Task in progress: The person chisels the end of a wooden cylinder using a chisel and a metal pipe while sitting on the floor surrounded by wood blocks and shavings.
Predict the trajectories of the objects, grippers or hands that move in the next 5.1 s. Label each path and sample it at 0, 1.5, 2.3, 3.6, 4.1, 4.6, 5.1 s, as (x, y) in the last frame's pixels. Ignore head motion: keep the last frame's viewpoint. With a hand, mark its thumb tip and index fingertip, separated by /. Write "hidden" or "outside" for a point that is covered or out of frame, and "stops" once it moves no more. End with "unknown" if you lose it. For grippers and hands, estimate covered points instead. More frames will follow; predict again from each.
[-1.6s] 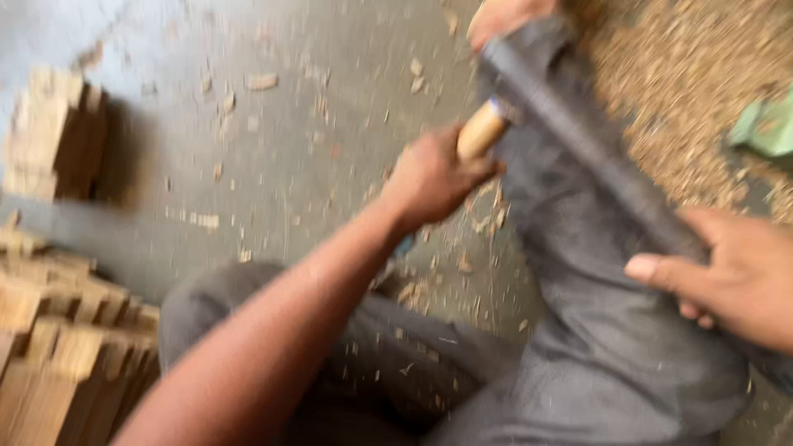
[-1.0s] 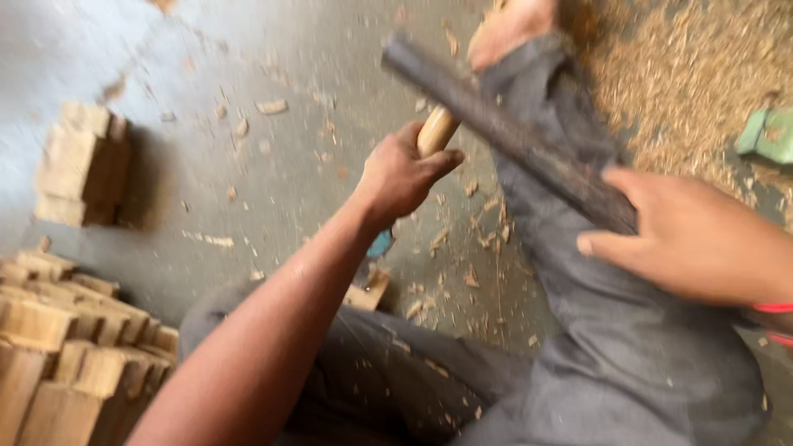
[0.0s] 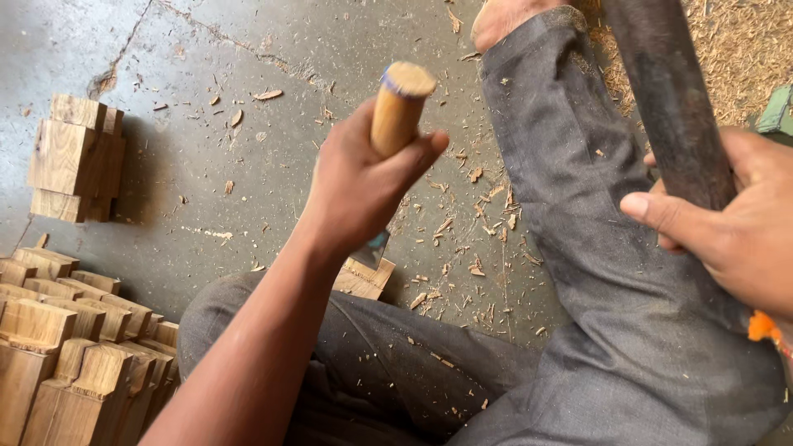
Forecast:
wood-handled chisel: (394, 130) (304, 243) (387, 224) (546, 184) (502, 211) (495, 203) (516, 190)
dark metal pipe: (682, 124) (507, 206) (466, 202) stops
flat wooden block with tenon: (364, 279) (364, 279) (364, 279) (416, 250) (418, 266) (465, 275) (352, 233)
left hand: (439, 136)/(409, 144) (377, 222)/(349, 244) (437, 220)/(428, 226) (361, 190)/(360, 129) (356, 195)/(333, 186) (430, 280)/(431, 236) (343, 234)/(331, 211)
right hand: (630, 200)/(655, 167) (499, 258)/(513, 253) (435, 285)/(439, 235) (515, 224)/(498, 231) (473, 276)/(471, 269) (488, 257)/(483, 248) (509, 238)/(503, 228)

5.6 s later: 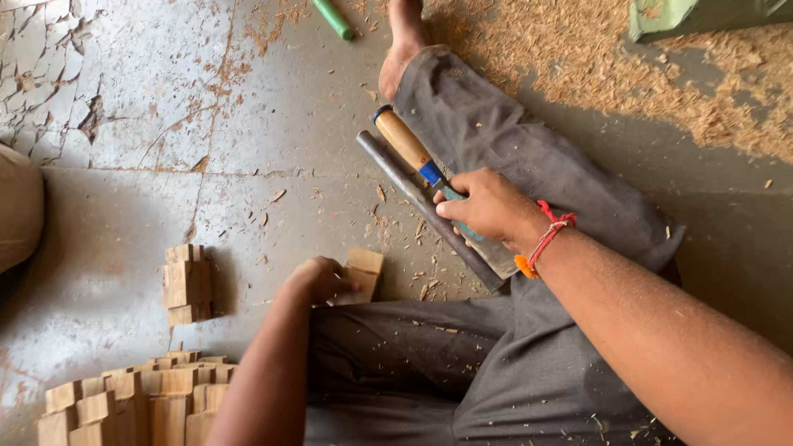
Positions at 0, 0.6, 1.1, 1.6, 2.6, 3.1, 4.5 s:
wood-handled chisel: (431, 173) (415, 193) (330, 224) (391, 163) (386, 147) (390, 156) (292, 257)
dark metal pipe: (429, 211) (429, 211) (429, 211) (432, 218) (542, 103) (493, 123) (567, 97)
flat wooden block with tenon: (358, 278) (376, 284) (357, 287) (357, 287) (357, 287) hidden hidden
left hand: (354, 281)/(338, 277) (374, 296)/(347, 287) (318, 169)/(330, 164) (419, 163)/(406, 158) (405, 155)/(396, 149) (411, 163)/(401, 162) (323, 251)/(312, 258)
right hand: (438, 211)/(437, 208) (425, 226)/(422, 224) (466, 138)/(426, 161) (446, 256)/(458, 222) (571, 174)/(585, 149) (565, 173)/(575, 146) (589, 171)/(596, 155)

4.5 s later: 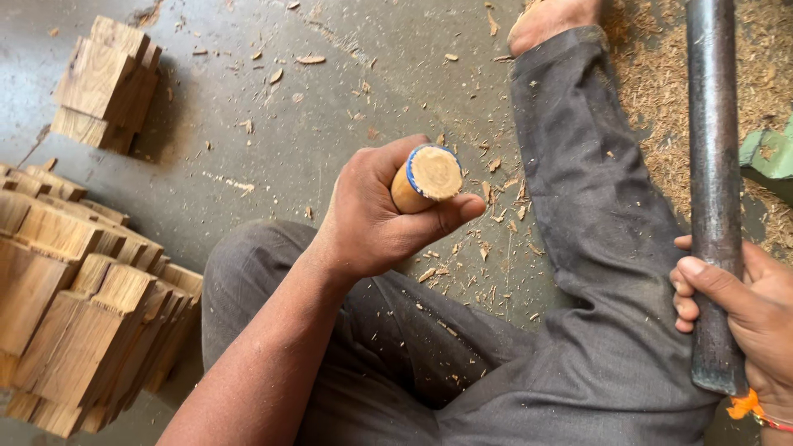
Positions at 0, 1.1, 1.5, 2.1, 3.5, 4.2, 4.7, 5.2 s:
wood-handled chisel: (415, 186) (406, 210) (406, 207) (404, 213) (391, 218) (393, 224) (396, 213) (404, 219)
dark metal pipe: (715, 186) (715, 191) (711, 192) (707, 192) (668, 133) outside (675, 160) outside
left hand: (479, 209)/(435, 201) (471, 234)/(439, 214) (471, 230)/(433, 216) (468, 235)/(427, 224) (450, 242)/(427, 234) (448, 254)/(418, 244) (441, 245)/(420, 234) (449, 250)/(424, 235)
right hand: (688, 261)/(685, 246) (690, 256)/(687, 240) (685, 258)/(680, 241) (678, 258)/(676, 246) (653, 313)/(713, 294) outside (652, 278)/(729, 231) (635, 280)/(684, 235)

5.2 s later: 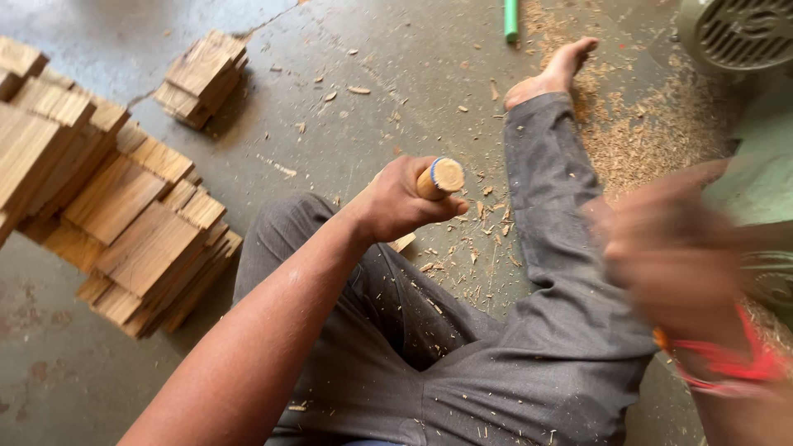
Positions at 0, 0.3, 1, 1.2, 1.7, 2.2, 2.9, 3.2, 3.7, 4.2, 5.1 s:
wood-handled chisel: (432, 185) (429, 185) (430, 190) (430, 188) (428, 181) (443, 184) (460, 196) (459, 200) (456, 194) (454, 194) (450, 197)
dark metal pipe: (682, 225) (749, 194) (766, 202) (699, 237) (618, 202) (682, 237) (679, 242) (677, 242) (674, 242) (674, 243) (669, 222)
left hand: (462, 210)/(444, 200) (460, 213)/(444, 204) (460, 214)/(443, 204) (460, 217)/(448, 206) (463, 204)/(441, 199) (481, 197)/(454, 203) (501, 219)/(471, 217) (498, 221)/(474, 216) (496, 214)/(472, 212) (494, 215)/(470, 214) (489, 219)/(465, 215)
right hand: (587, 236)/(619, 212) (610, 227)/(641, 203) (664, 217)/(674, 210) (637, 220)/(648, 209) (588, 302)/(614, 306) (623, 313)/(637, 313) (625, 306)/(636, 309) (625, 305)/(637, 308) (622, 304)/(634, 306) (622, 305)/(633, 305) (605, 304)/(621, 306)

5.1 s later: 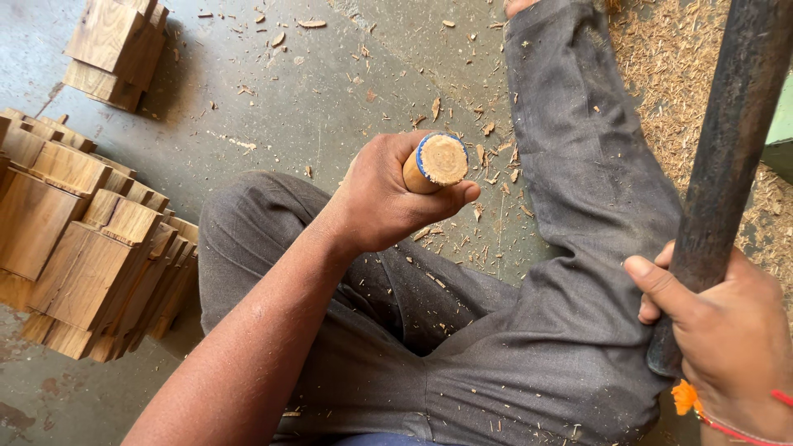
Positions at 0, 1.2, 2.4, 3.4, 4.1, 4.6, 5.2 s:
wood-handled chisel: (425, 170) (414, 185) (410, 174) (486, 76) (502, 80) (492, 76) (460, 38)
dark metal pipe: (725, 155) (544, 135) (753, 102) (682, 179) (586, 137) (574, 120) (643, 107)
left hand: (476, 194)/(447, 188) (461, 203)/(429, 197) (455, 204)/(422, 202) (530, 92)/(494, 100) (524, 106)/(497, 106) (519, 95)/(491, 94) (491, 63)/(462, 65)
right hand: (635, 266)/(655, 266) (624, 250)/(673, 210) (654, 203)/(706, 199) (622, 257)/(644, 248) (603, 218)/(638, 194) (608, 214)/(640, 186) (614, 166)/(649, 141)

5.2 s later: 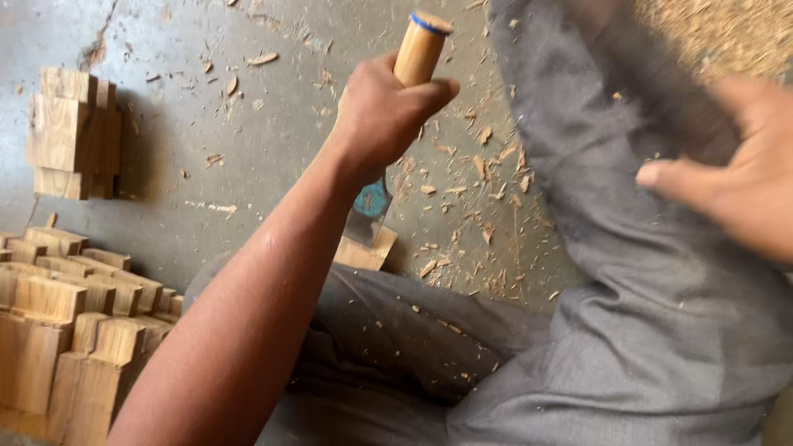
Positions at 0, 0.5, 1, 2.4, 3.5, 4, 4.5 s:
wood-handled chisel: (409, 74) (406, 61) (365, 161) (347, 238) (366, 163) (555, 109) (588, 95)
dark metal pipe: (663, 87) (684, 75) (732, 105) (461, 190) (472, 147) (455, 166) (455, 166)
flat wooden block with tenon: (364, 251) (364, 251) (364, 251) (364, 251) (364, 251) (381, 230) (337, 161)
left hand: (450, 94)/(422, 98) (451, 79)/(424, 85) (424, 164)/(394, 189) (414, 227)/(389, 238) (404, 150)/(398, 167) (398, 249)/(348, 206) (327, 152)/(302, 133)
right hand: (637, 171)/(682, 125) (641, 157)/(676, 135) (657, 176)/(693, 164) (613, 277)/(629, 230) (454, 180)/(477, 157) (529, 153)/(513, 176) (560, 140)/(537, 166)

